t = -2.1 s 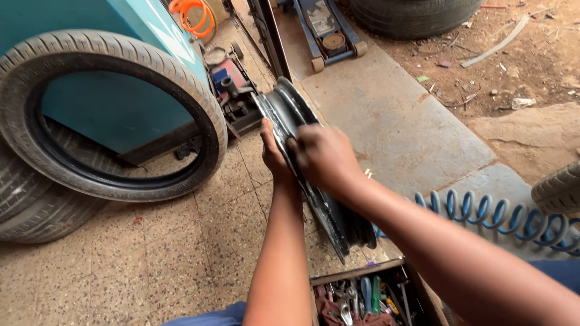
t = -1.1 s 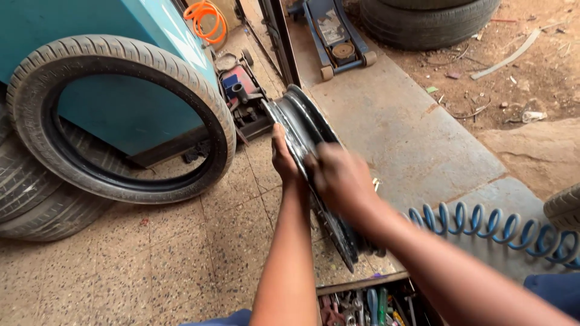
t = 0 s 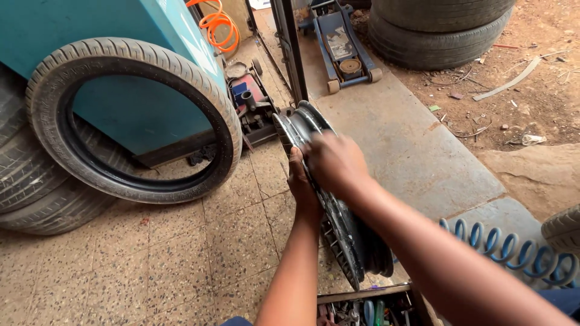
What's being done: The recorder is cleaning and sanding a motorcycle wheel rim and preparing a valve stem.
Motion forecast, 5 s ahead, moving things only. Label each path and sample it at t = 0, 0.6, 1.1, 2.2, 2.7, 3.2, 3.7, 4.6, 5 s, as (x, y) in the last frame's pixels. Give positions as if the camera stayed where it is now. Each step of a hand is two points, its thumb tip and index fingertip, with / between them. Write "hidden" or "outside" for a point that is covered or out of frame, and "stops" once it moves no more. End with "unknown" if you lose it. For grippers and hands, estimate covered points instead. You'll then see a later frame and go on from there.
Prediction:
black motorcycle wheel rim: (332, 193) (327, 194) (322, 192) (326, 193) (328, 192) (326, 189) (327, 184) (348, 186) (345, 180)
piece of brown sandpaper: hidden hidden (323, 182) (303, 143) hidden hidden hidden (431, 269) (445, 257)
left hand: (289, 154)/(303, 147) (288, 155)/(300, 148) (289, 155)/(295, 145) (291, 154)/(307, 144) (290, 150)/(303, 143) (288, 145)/(306, 143) (285, 148)/(288, 136) (300, 134)/(302, 129) (308, 132)/(312, 127)
right hand: (311, 147)/(316, 150) (308, 156)/(318, 163) (324, 183)/(331, 188) (299, 142)/(315, 149) (299, 138)/(310, 143) (323, 180)/(329, 183) (339, 207)/(340, 198) (447, 255)/(421, 257) (451, 234)/(424, 254)

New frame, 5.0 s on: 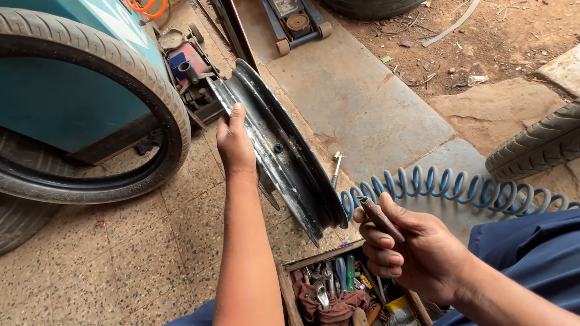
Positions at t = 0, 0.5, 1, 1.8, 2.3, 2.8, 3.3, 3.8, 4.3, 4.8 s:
black motorcycle wheel rim: (278, 153) (282, 152) (297, 151) stops
piece of brown sandpaper: (381, 219) (383, 207) (403, 189) (410, 184) (409, 158) (411, 164) (413, 166) (414, 160) (418, 158) (420, 157)
left hand: (235, 104)/(241, 99) (258, 97)/(229, 83) (360, 158)/(354, 152) (395, 177)/(391, 166) (402, 162)/(402, 150) (412, 171)/(415, 160) (418, 174)/(423, 165) (407, 161)/(400, 153) (407, 158)/(402, 151) (411, 159)/(406, 152)
right hand: (386, 194)/(361, 220) (395, 187)/(352, 211) (422, 161)/(388, 193) (433, 157)/(394, 181) (425, 164)/(416, 154) (425, 175)/(417, 164) (428, 170)/(417, 170) (420, 178)/(433, 179) (420, 178)/(428, 133) (426, 168)/(427, 155)

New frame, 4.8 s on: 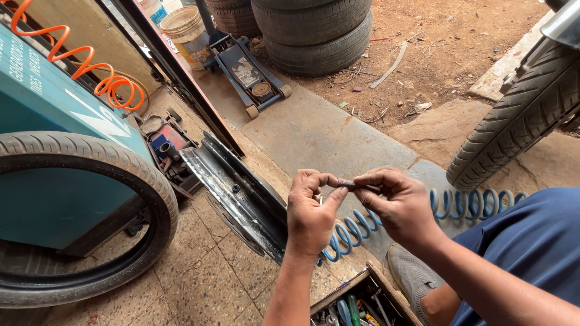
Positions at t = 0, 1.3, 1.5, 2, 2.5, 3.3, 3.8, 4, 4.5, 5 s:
piece of brown sandpaper: (352, 185) (345, 191) (346, 192) (349, 192) (345, 194) (343, 194) (343, 193) (342, 197) (341, 198) (339, 202)
right hand: (360, 193)/(359, 182) (356, 197)/(347, 178) (355, 198)/(348, 183) (358, 196)/(352, 188) (357, 196)/(353, 189) (353, 192)/(350, 176) (349, 199)/(349, 190) (350, 201)/(352, 194) (351, 196)/(352, 186) (349, 197)/(342, 193)

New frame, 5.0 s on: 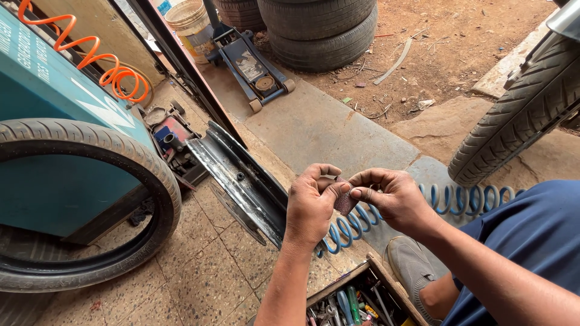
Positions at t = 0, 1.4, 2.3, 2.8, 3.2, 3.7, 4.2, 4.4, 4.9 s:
left hand: (345, 183)/(340, 171) (351, 181)/(352, 181) (348, 181)/(347, 180) (345, 179)/(347, 181) (345, 179)/(346, 181) (350, 181)/(350, 182) (345, 180)/(343, 177) (342, 178)/(336, 167) (345, 182)/(343, 170)
right hand: (354, 192)/(347, 188) (357, 191)/(355, 191) (358, 189)/(355, 189) (355, 193)/(355, 184) (352, 193)/(354, 184) (355, 191)/(355, 188) (365, 172)/(351, 174) (350, 192)/(350, 178) (351, 195)/(351, 182)

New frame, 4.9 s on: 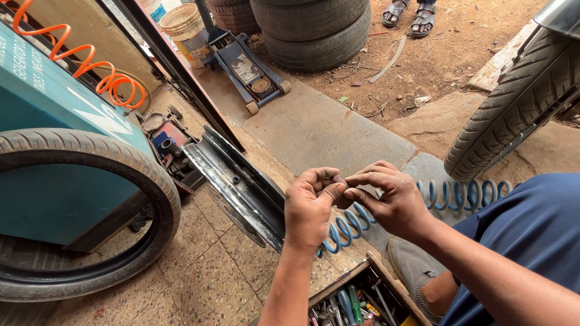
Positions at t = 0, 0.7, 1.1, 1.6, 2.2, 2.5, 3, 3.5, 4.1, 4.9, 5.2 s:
piece of brown sandpaper: (343, 192) (349, 193) (350, 190) (344, 189) (341, 187) (338, 189) (338, 185) (342, 188) (348, 187) (343, 180) (343, 190)
left hand: (341, 182)/(339, 170) (348, 181)/(347, 175) (347, 183)/(348, 175) (344, 182)/(343, 174) (340, 178)/(339, 171) (338, 176)/(332, 168) (339, 184)/(335, 170) (341, 186)/(339, 177) (341, 184)/(338, 175) (334, 178)/(326, 162) (335, 181)/(337, 171)
right hand: (348, 196)/(347, 182) (356, 189)/(353, 188) (363, 171)/(352, 177) (354, 191)/(350, 185) (349, 189)/(351, 188) (343, 197)/(342, 184) (347, 192)/(346, 180) (348, 196)/(345, 191) (367, 167)/(352, 183) (357, 182)/(351, 174) (359, 182)/(351, 182)

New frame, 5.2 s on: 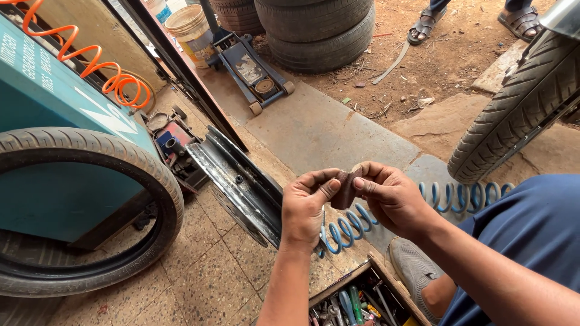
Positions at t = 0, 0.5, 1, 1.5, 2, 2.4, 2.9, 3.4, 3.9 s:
black motorcycle wheel rim: (247, 194) (247, 194) (247, 194) (247, 194) (252, 200) (252, 189) (241, 174) (244, 177) (243, 186)
piece of brown sandpaper: (344, 189) (346, 185) (343, 171) (328, 194) (260, 198) (297, 143) (311, 143) (281, 174) (253, 213)
left hand: (336, 180)/(338, 170) (342, 179)/(337, 173) (338, 183)/(340, 171) (312, 188)/(318, 186) (209, 181)/(221, 179) (206, 176)/(214, 176) (202, 171)/(210, 180) (205, 172)/(226, 178) (204, 173)/(217, 168)
right hand: (359, 182)/(352, 181) (357, 177)/(346, 180) (348, 173)/(349, 171) (330, 191)/(316, 179) (265, 204)/(262, 195) (297, 138)/(294, 133) (313, 138)/(312, 136) (286, 169)/(282, 161) (258, 222)/(258, 214)

